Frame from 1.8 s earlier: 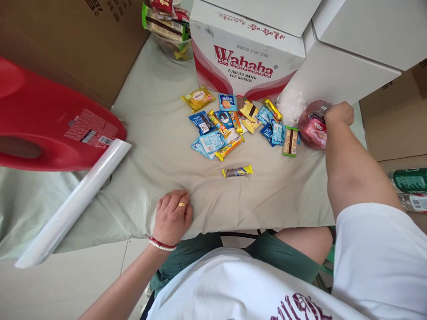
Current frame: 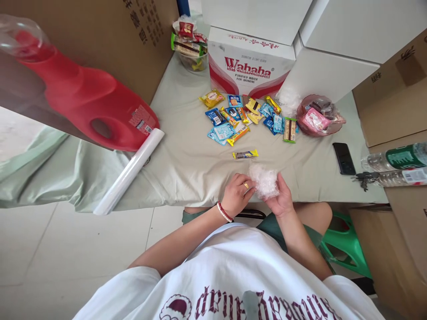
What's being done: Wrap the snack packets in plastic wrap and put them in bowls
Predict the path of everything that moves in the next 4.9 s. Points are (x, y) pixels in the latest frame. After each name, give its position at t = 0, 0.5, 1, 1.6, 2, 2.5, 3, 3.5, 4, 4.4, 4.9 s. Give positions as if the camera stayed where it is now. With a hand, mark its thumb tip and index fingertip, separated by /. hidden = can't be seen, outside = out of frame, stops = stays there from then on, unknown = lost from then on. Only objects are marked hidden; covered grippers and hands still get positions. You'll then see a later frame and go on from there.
clear plastic wrap sheet: (264, 181) (256, 180) (233, 177) (233, 175) (246, 177) (257, 187) (253, 199) (247, 193) (243, 189) (243, 183) (236, 185)
crumpled plastic wrap wad: (266, 181) (261, 178) (293, 147) (288, 101) stops
left hand: (256, 187)/(257, 188) (253, 187)/(246, 180) (230, 176)/(231, 179) (226, 172)/(221, 174) (226, 175)/(230, 176) (231, 171)/(231, 173) (252, 193)/(247, 188) (228, 180)/(223, 180) (218, 173)/(215, 177) (218, 168)/(215, 177) (212, 175)/(211, 182)
right hand: (277, 174)/(265, 174) (259, 185)/(261, 179) (290, 147)/(296, 143) (244, 180)/(246, 178) (267, 177)/(268, 178) (274, 187)/(275, 188) (276, 191)/(278, 192) (273, 186)/(274, 186) (274, 184)/(276, 183) (274, 183)/(277, 175) (259, 170)/(258, 172)

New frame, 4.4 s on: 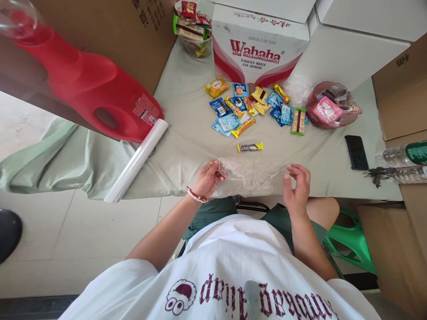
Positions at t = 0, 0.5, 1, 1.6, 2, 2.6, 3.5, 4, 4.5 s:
clear plastic wrap sheet: (247, 175) (239, 177) (238, 178) (239, 175) (239, 176) (232, 172) stops
yellow and dark snack bar: (250, 148) (250, 148) (250, 148) (250, 148) (248, 148) (273, 114) stops
dark blue snack packets: (220, 107) (220, 107) (220, 107) (220, 107) (220, 107) (220, 107) (217, 104) (236, 82) (233, 91)
left hand: (222, 160)/(219, 169) (216, 167)/(215, 174) (210, 168)/(211, 158) (203, 149)/(204, 152) (219, 165)/(223, 155) (225, 160)/(223, 146) (219, 160)/(217, 145) stops
right hand: (280, 177)/(283, 168) (264, 162)/(263, 164) (258, 156)/(260, 164) (258, 155)/(263, 163) (256, 155)/(250, 145) (243, 168)/(240, 154) (221, 112)/(227, 112) (227, 85)/(235, 88) (235, 100)/(238, 89)

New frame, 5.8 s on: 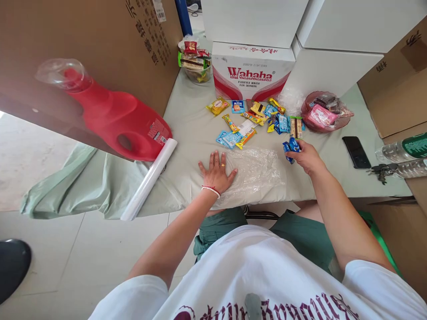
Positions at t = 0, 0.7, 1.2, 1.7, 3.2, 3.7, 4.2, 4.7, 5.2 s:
clear plastic wrap sheet: (250, 176) (250, 176) (250, 176) (250, 176) (242, 171) (235, 171) (237, 161) (234, 167) (237, 174)
left hand: (235, 169)/(224, 153) (235, 169)/(225, 154) (234, 169)/(223, 154) (216, 161)/(211, 152) (219, 180)/(219, 183) (207, 184)/(212, 177) (239, 181)/(250, 173) (235, 184)/(248, 179) (218, 157)/(217, 158)

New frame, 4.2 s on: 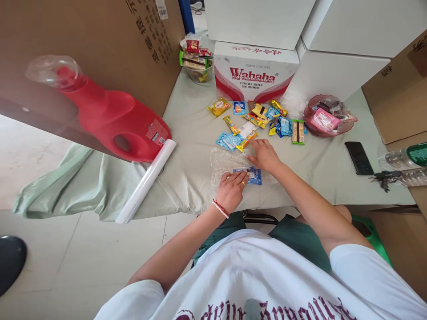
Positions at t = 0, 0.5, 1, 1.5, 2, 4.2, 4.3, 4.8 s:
clear plastic wrap sheet: (237, 164) (234, 170) (236, 178) (253, 176) (258, 180) (344, 117) stops
dark blue snack packets: (248, 176) (243, 175) (245, 178) (248, 175) (248, 177) (344, 117) stops
left hand: (238, 185)/(250, 176) (234, 188)/(248, 183) (218, 160)/(217, 160) (240, 181)/(243, 182) (248, 192)/(254, 178) (199, 186)/(195, 179) stops
right hand: (248, 156)/(248, 143) (246, 186)/(236, 179) (244, 187)/(234, 186) (246, 190)/(239, 192) (269, 182)/(269, 181) (362, 104)/(352, 108) (355, 107)/(347, 111) (336, 99)/(331, 99)

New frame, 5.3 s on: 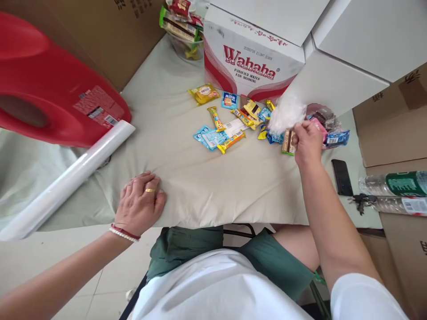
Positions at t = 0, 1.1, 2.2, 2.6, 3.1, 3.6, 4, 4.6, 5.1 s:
clear plastic wrap sheet: hidden (262, 188) (236, 191) (230, 192) (229, 189) (242, 191) (241, 191) (235, 199) (224, 189)
left hand: (162, 191)/(161, 182) (222, 193)/(221, 191) (227, 205)/(221, 199) (220, 197)/(214, 197) (211, 186)/(203, 188) (196, 198)/(191, 203) (234, 189)/(228, 186) (227, 196)/(222, 201) (193, 176)/(189, 189)

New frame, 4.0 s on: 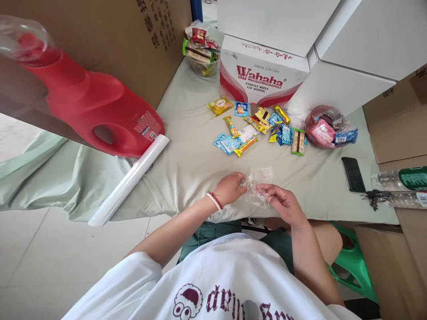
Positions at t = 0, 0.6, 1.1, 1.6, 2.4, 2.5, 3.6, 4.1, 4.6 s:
clear plastic wrap sheet: (258, 188) (253, 194) (243, 186) (243, 186) (242, 181) (246, 181) (246, 183) (235, 186) (234, 181)
left hand: (251, 187)/(245, 184) (247, 192)/(242, 197) (218, 176)/(214, 187) (234, 170)/(228, 167) (210, 163)/(207, 160) (225, 176)/(227, 173) (217, 218)/(233, 216) (227, 174)/(219, 168) (210, 162)/(204, 156)
right hand: (266, 197)/(266, 201) (262, 191)/(262, 186) (276, 170)/(273, 175) (273, 172)/(270, 174) (273, 167)/(270, 169) (271, 166)/(268, 167) (239, 145)/(239, 139) (245, 190)/(242, 179) (260, 191)/(261, 178)

